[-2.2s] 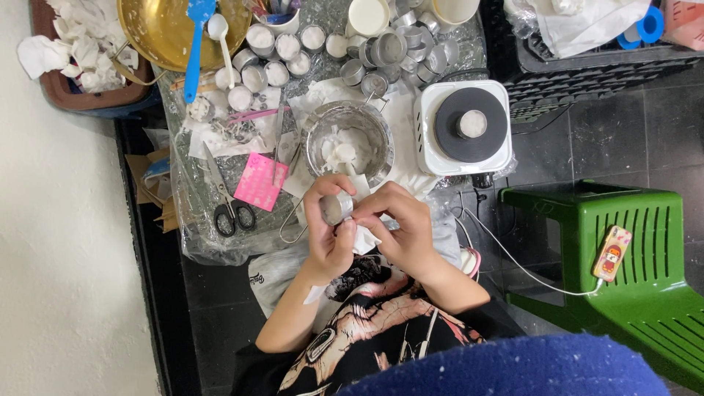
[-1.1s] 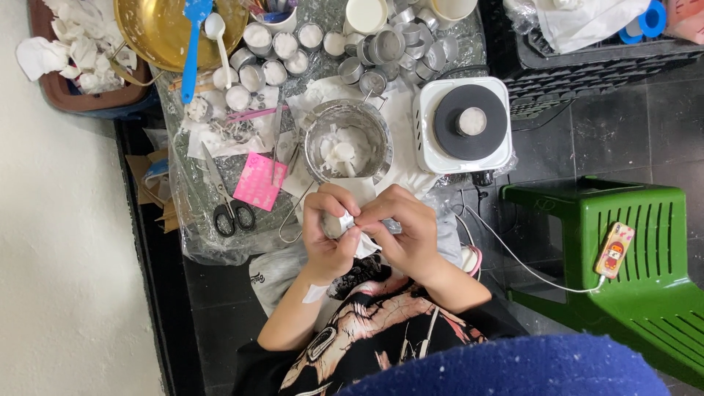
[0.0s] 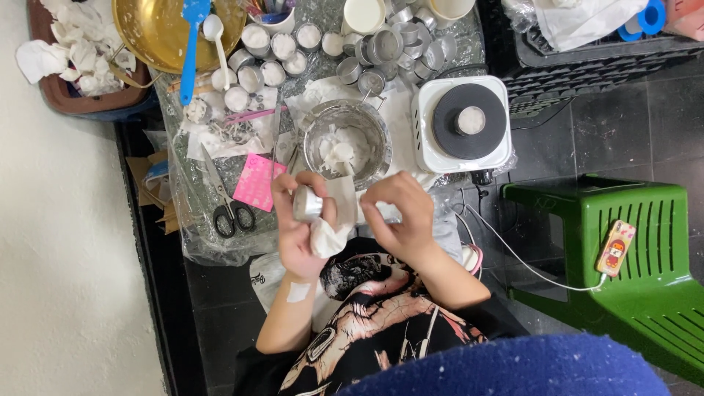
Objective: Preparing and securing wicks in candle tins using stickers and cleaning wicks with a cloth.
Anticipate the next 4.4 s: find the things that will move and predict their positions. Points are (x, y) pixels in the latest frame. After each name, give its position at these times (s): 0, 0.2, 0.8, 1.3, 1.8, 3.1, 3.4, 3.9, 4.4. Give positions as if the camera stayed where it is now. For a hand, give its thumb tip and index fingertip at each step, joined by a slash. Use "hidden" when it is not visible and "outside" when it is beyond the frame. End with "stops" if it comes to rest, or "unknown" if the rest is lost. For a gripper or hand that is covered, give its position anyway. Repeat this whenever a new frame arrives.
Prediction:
small silver candle tin: (307, 204) (305, 203) (319, 193) (330, 186) (339, 178) (343, 182) (331, 184) (312, 185) (324, 193)
crumpled white tissue: (332, 223) (333, 231) (338, 244) (343, 235) (347, 221) (353, 223) (342, 224) (327, 228) (335, 226)
thin metal pick tool: hidden hidden (363, 152) (359, 161) (355, 173) (357, 194) (358, 183) (346, 153) hidden
left hand: (309, 227)/(294, 185) (289, 217)/(302, 173) (292, 198)/(334, 160) (312, 201)/(326, 163) (328, 189)/(340, 158) (330, 192)/(350, 162) (309, 188)/(335, 166) (285, 191)/(314, 166) (320, 208)/(321, 171)
right hand: (365, 201)/(370, 197) (362, 164)/(361, 158) (357, 153)/(365, 150) (367, 151)/(365, 138) (363, 174)/(360, 167) (364, 188)/(361, 187) (370, 185)/(369, 180) (348, 156)/(349, 152) (354, 158)/(366, 157)

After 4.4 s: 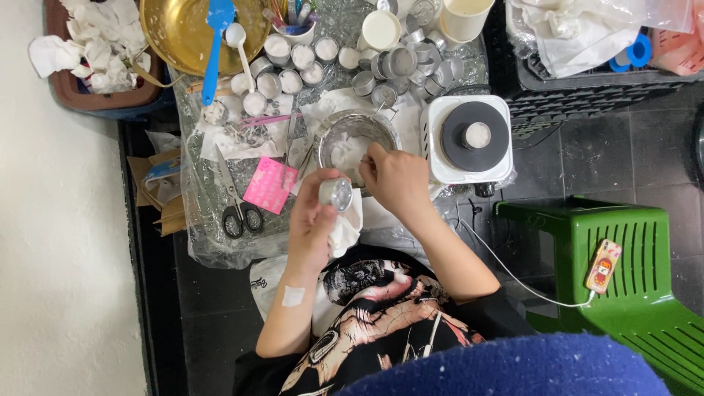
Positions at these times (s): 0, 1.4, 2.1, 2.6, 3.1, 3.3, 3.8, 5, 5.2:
small silver candle tin: (336, 194) (354, 197) (363, 197) (354, 204) (351, 199) (352, 195) (381, 181) (501, 134) (499, 136)
crumpled white tissue: (345, 227) (319, 170) (341, 188) (332, 199) (332, 184) (327, 184) (353, 205) (329, 177) (331, 175)
thin metal pick tool: hidden hidden hidden hidden hidden (373, 206) (403, 197) hidden hidden
left hand: (333, 208)/(333, 173) (327, 189)/(299, 155) (346, 202)/(342, 169) (329, 195)/(336, 181) (326, 185)/(332, 164) (330, 189)/(341, 172) (353, 210)/(346, 192) (318, 206)/(306, 185) (320, 208)/(307, 186)
right hand: (362, 163)/(373, 163) (360, 219)/(361, 181) (361, 216)/(362, 179) (353, 228)/(349, 190) (351, 215)/(349, 181) (353, 209)/(355, 179) (369, 203)/(380, 164) (504, 147)/(531, 118) (504, 148)/(527, 121)

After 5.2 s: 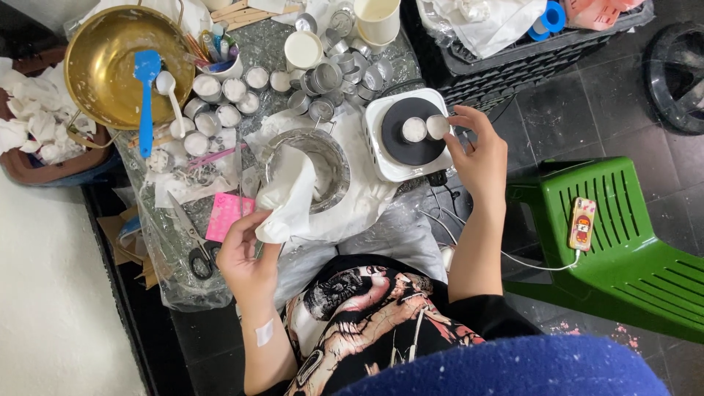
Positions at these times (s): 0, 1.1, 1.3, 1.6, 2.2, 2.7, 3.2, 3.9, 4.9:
crumpled white tissue: (286, 198) (295, 204) (303, 189) (336, 180) (312, 173) (247, 186) (252, 184) stops
thin metal pick tool: hidden (436, 157) (418, 172) (368, 200) (334, 192) (307, 186) (430, 149) hidden hidden
left hand: (282, 231)/(264, 213) (283, 230)/(268, 212) (303, 227)/(291, 211) (326, 222)/(315, 206) (299, 218)/(303, 193) (252, 212)/(235, 199) (255, 211)/(242, 199) (256, 215)/(242, 202) (257, 217)/(243, 204)
right hand: (445, 136)/(458, 107) (446, 163)/(449, 146) (423, 172)/(431, 163) (379, 199)/(384, 179) (338, 222)/(317, 202) (313, 186)/(313, 178) (447, 166)/(439, 142) (451, 148)/(441, 132) (439, 149)/(428, 133)

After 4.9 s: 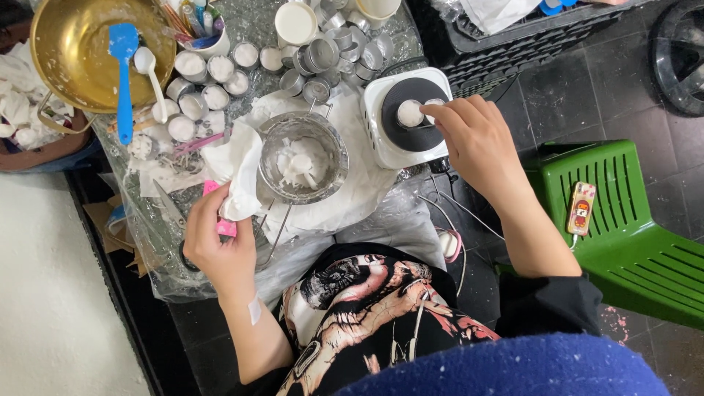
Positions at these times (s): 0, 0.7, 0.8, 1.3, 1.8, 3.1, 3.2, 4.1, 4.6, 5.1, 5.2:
crumpled white tissue: (236, 171) (236, 170) (235, 171) (235, 172) (236, 172) (237, 172) (237, 172) (237, 173) (236, 173) (245, 171) (256, 170)
thin metal pick tool: hidden hidden hidden hidden hidden (407, 116) (407, 116) (404, 120) (404, 119) (394, 161) (369, 170)
left hand: (242, 201)/(226, 187) (242, 202)/(224, 188) (241, 202)/(226, 188) (241, 203)/(225, 189) (243, 203)/(228, 188) (244, 202)/(227, 188) (243, 203)/(226, 189) (245, 203)/(227, 189) (243, 205)/(226, 190) (253, 203)/(237, 186) (261, 201)/(246, 183)
right hand: (436, 126)/(425, 109) (439, 129)/(426, 111) (443, 131)/(428, 113) (438, 129)/(424, 109) (437, 131)/(417, 109) (438, 139)/(417, 117) (436, 138)/(416, 116) (436, 147)/(414, 124) (432, 147)/(413, 123) (405, 165)/(405, 148) (387, 173)/(393, 147)

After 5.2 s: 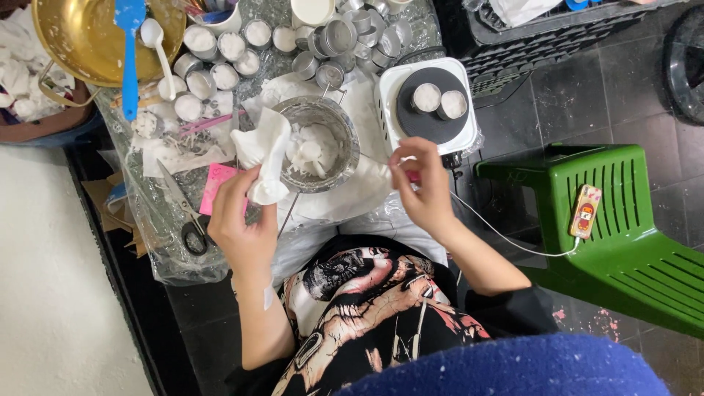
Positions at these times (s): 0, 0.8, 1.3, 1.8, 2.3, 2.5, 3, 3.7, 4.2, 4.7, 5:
thin metal pick tool: (380, 162) (377, 154) (364, 156) (404, 137) (420, 116) (420, 115) (423, 113) (423, 113) (422, 111) (423, 121) (421, 111)
right hand: (397, 166)/(406, 139) (399, 170)/(391, 152) (392, 175)/(375, 158) (417, 156)/(410, 144) (426, 138)/(428, 130) (428, 137)/(429, 128) (430, 137)/(431, 126) (433, 137)/(433, 126) (432, 135)/(431, 124) (439, 143)/(437, 133) (434, 133)/(432, 123)

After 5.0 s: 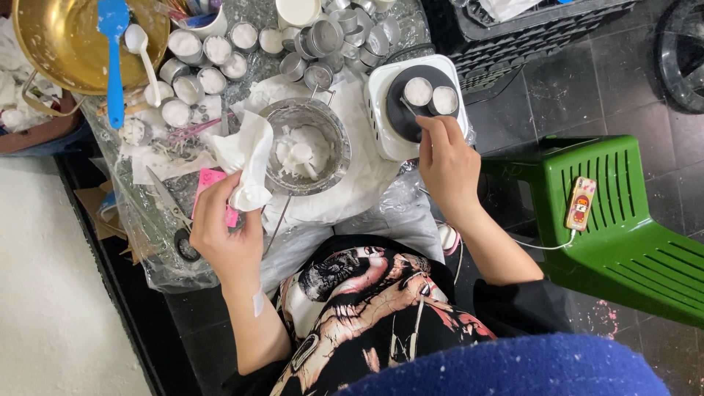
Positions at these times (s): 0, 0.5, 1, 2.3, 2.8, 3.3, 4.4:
crumpled white tissue: (245, 160) (244, 161) (244, 160) (246, 163) (259, 155) (260, 154) (228, 160)
thin metal pick tool: (410, 110) (413, 107) (411, 107) (351, 153) (346, 154) (355, 157) (358, 153)
left hand: (250, 193)/(235, 176) (251, 192)/(235, 177) (251, 193)/(235, 176) (253, 195)/(239, 177) (261, 189)/(250, 169) (265, 187)/(255, 167) (234, 196)/(216, 177)
right hand: (425, 131)/(422, 121) (422, 131)/(421, 121) (422, 132)/(421, 121) (368, 167)/(361, 156) (363, 165)/(355, 155) (374, 169)/(367, 159) (370, 160)/(371, 153)

